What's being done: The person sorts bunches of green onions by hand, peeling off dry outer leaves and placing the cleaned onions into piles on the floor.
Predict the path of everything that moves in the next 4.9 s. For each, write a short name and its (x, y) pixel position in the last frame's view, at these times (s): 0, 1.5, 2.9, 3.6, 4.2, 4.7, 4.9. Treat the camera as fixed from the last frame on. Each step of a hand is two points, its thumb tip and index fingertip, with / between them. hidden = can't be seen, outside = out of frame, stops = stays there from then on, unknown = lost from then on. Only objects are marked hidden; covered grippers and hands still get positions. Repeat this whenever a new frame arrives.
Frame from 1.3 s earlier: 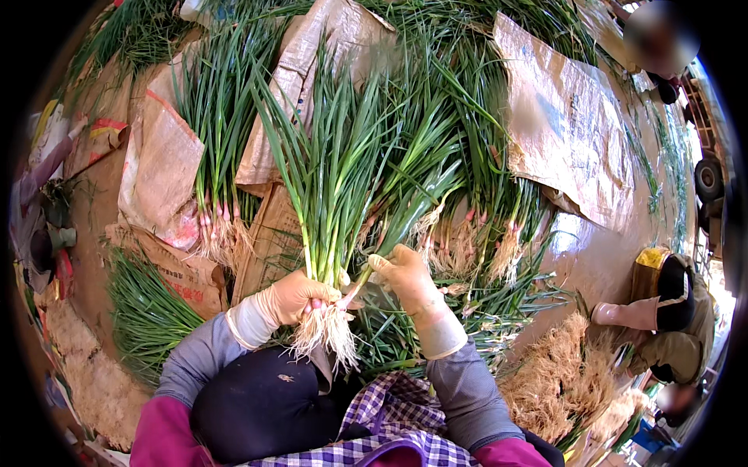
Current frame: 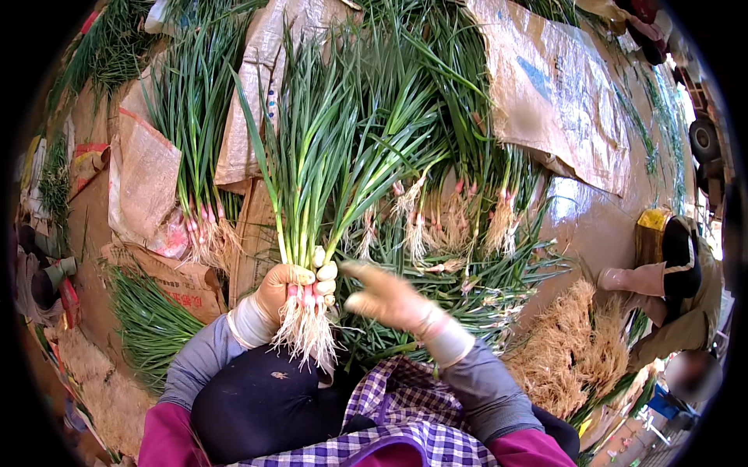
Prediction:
bunch of green onions: (304, 198) (297, 187) (222, 172) (251, 183) (231, 167) (264, 173) (298, 183)
single green onion: hidden hidden hidden hidden hidden (435, 119) (391, 167)
left hand: (302, 279)/(315, 262) (328, 278)/(335, 269) (200, 277)/(200, 257) (285, 250)/(291, 228) (269, 255)/(279, 210) (285, 272)/(302, 239) (315, 273)/(326, 262)
right hand: (349, 304)/(349, 280) (350, 244)/(354, 246) (357, 190)/(383, 178) (395, 200)/(390, 193) (357, 268)/(363, 260) (418, 171)/(428, 162) (371, 233)/(368, 227)

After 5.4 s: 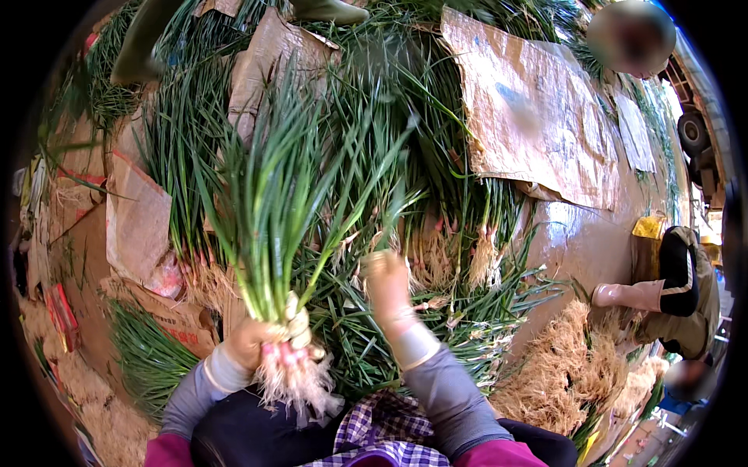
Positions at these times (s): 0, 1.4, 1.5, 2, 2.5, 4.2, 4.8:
bunch of green onions: (271, 239) (197, 236) (204, 237) (216, 232) (256, 236) (246, 236) (264, 235)
single green onion: hidden hidden hidden (378, 151) (307, 211) hidden hidden
single green onion: hidden hidden hidden hidden hidden (382, 175) (297, 211)
left hand: (285, 336)/(290, 315) (238, 329)/(239, 305) (244, 315)/(248, 288) (243, 306)/(263, 288) (292, 314)/(301, 304) (277, 315)/(287, 296) (298, 317)/(305, 308)
right hand: (373, 261)/(371, 266) (443, 192)/(449, 180) (412, 194)/(413, 184) (387, 190)/(382, 187) (296, 271)/(299, 267) (394, 218)/(383, 218) (308, 268)/(316, 271)

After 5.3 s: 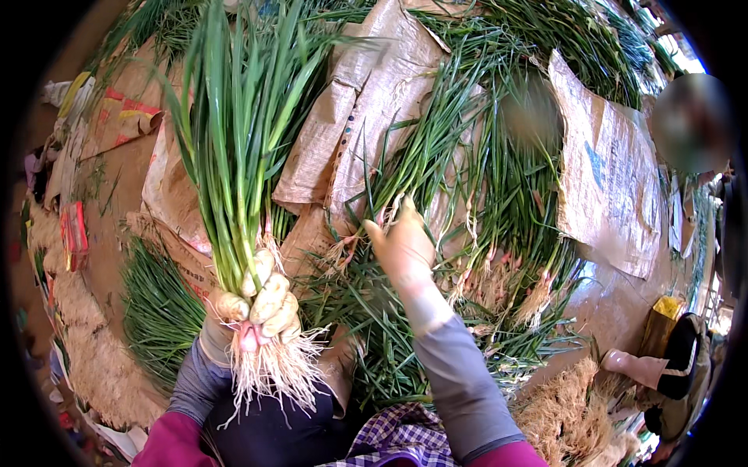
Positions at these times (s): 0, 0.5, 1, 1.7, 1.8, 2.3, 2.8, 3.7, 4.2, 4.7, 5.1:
bunch of green onions: (236, 193) (322, 200) (332, 201) (366, 210) (367, 211) (353, 207) (380, 218) (411, 204) (421, 197) (425, 195) (410, 190)
woven sack with blue print: (605, 173) (605, 173) (605, 173) (605, 173) (605, 173) (605, 173) (605, 173) (656, 208) (658, 203) (669, 218) (661, 217)
handful of unsorted green onions: hidden hidden hidden hidden hidden hidden hidden (564, 236) (564, 236) (564, 236) (558, 201)
single green onion: hidden hidden (454, 173) (409, 215) (414, 216) hidden hidden hidden hidden hidden hidden
left hand: (248, 312)/(260, 285) (335, 323)/(344, 299) (336, 285)/(364, 261) (372, 293)/(389, 286) (368, 297)/(383, 289) (365, 293)/(374, 277) (377, 310)/(386, 293) (409, 289)/(416, 277) (419, 284)/(425, 277) (428, 278)/(428, 279) (421, 305)/(426, 279)
right hand: (388, 233)/(414, 218) (521, 243)/(523, 229) (432, 213)/(440, 214) (400, 282)/(393, 280) (409, 277)/(406, 272) (471, 215)/(487, 205) (559, 269)/(563, 255) (678, 272)/(675, 270) (652, 264)/(652, 254) (663, 259)/(668, 259) (547, 221)/(575, 197)

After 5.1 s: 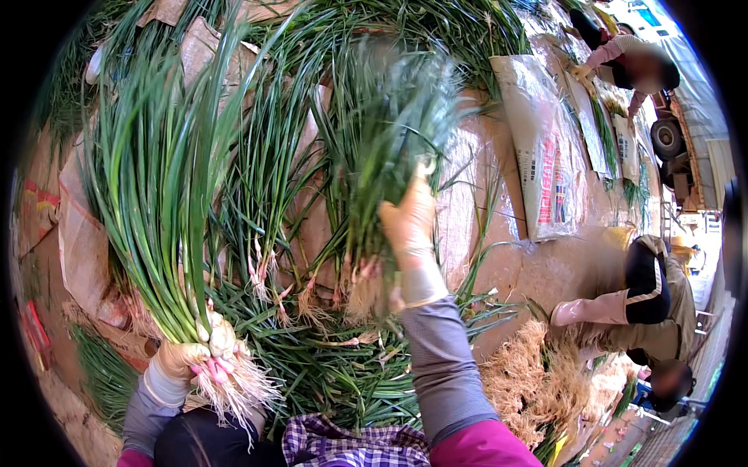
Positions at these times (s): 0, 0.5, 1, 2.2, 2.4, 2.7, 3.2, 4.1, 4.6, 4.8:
bunch of green onions: (167, 251) (192, 249) (162, 266) (165, 289) (155, 282) (191, 287) (220, 286) (205, 287) (203, 270) (229, 271)
handful of unsorted green onions: (397, 175) (391, 186) (409, 183) (368, 190) (368, 190) hidden hidden hidden hidden hidden
single green onion: hidden hidden hidden (411, 188) (400, 183) (354, 242) (281, 284) hidden hidden hidden
single green onion: hidden hidden hidden hidden hidden hidden hidden hidden (403, 165) (320, 231)
left hand: (208, 355)/(215, 326) (213, 314)/(223, 299) (189, 359)/(195, 333) (181, 375)/(201, 351) (178, 383)/(193, 356) (226, 371)/(237, 360) (252, 367)/(264, 359) (227, 378)/(234, 371) (229, 354)/(253, 332) (260, 353)/(270, 344)
right hand: (388, 203)/(417, 163) (400, 258)/(398, 249) (404, 248)/(453, 219) (402, 240)/(408, 235) (399, 230)/(406, 219) (338, 303)/(340, 300) (295, 320)/(299, 323) (289, 307)/(291, 315) (387, 218)/(386, 222) (303, 309)/(303, 309)

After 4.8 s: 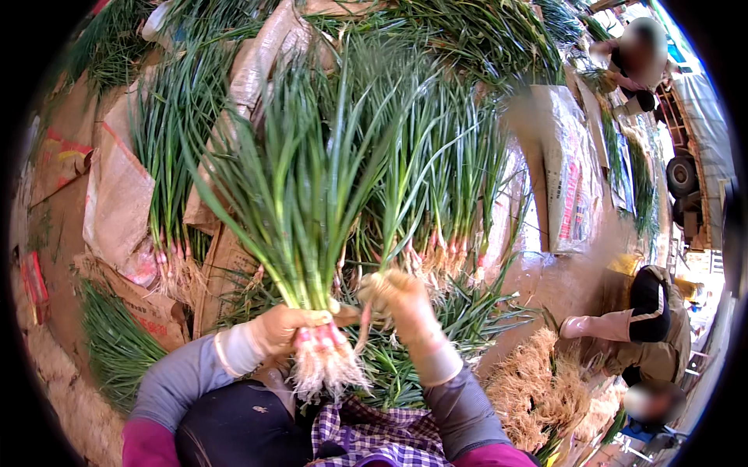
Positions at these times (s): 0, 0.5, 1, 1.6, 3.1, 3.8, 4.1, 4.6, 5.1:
bunch of green onions: (304, 233) (307, 226) (270, 215) (317, 235) (294, 246) (312, 235) (334, 240) (284, 230) (305, 232)
single green onion: (395, 210) (355, 222) hidden hidden hidden hidden hidden hidden hidden
single green onion: hidden hidden hidden hidden hidden (457, 219) (403, 237) hidden hidden
left hand: (323, 317)/(333, 310) (321, 310)/(332, 302) (280, 302)/(300, 274) (327, 319)/(341, 313) (292, 335)/(311, 320) (323, 318)/(338, 308) (348, 320)/(360, 317) (290, 322)/(306, 312) (320, 314)/(335, 304)
right hand: (369, 279)/(366, 281) (348, 259)/(347, 269) (405, 271)/(409, 272) (397, 277)/(396, 276) (373, 274)/(374, 282) (439, 264)/(433, 255) (375, 298)/(367, 293) (402, 298)/(401, 299) (441, 249)/(440, 236)

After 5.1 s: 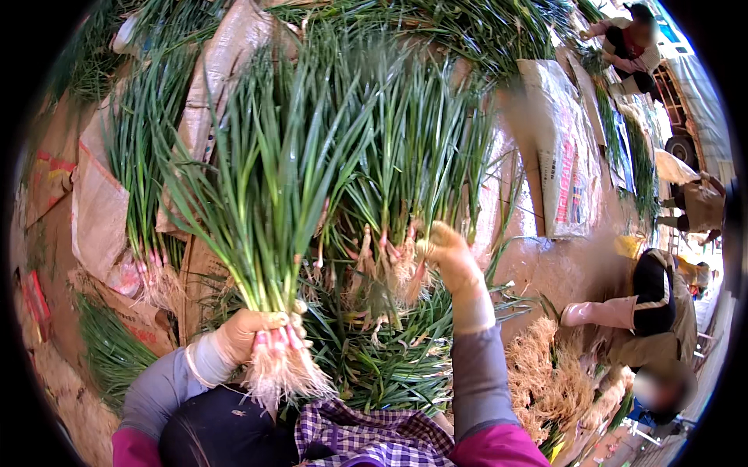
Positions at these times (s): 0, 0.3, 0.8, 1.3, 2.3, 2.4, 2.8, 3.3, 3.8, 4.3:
bunch of green onions: (267, 233) (288, 240) (279, 246) (283, 246) (258, 240) (245, 246) (259, 247) (251, 255) (249, 250) (248, 235)
single green onion: (435, 193) (363, 229) hidden hidden hidden hidden hidden hidden hidden hidden
single green onion: hidden hidden hidden hidden (453, 185) (423, 208) (322, 237) (324, 231) (298, 230) hidden
left hand: (285, 319)/(303, 307) (307, 320)/(321, 318) (300, 322)/(315, 317) (299, 322)/(314, 320) (273, 317)/(293, 300) (269, 316)/(288, 300) (280, 326)/(299, 321) (268, 330)/(288, 323) (255, 334)/(288, 321) (270, 314)/(282, 309)
right hand: (419, 242)/(419, 228) (323, 303)/(328, 296) (318, 291)/(333, 279) (318, 276)/(318, 285) (447, 229)/(442, 221) (406, 261)/(403, 254) (298, 298)/(300, 304) (303, 275)/(298, 274) (291, 279)/(285, 283) (381, 306)/(392, 304)

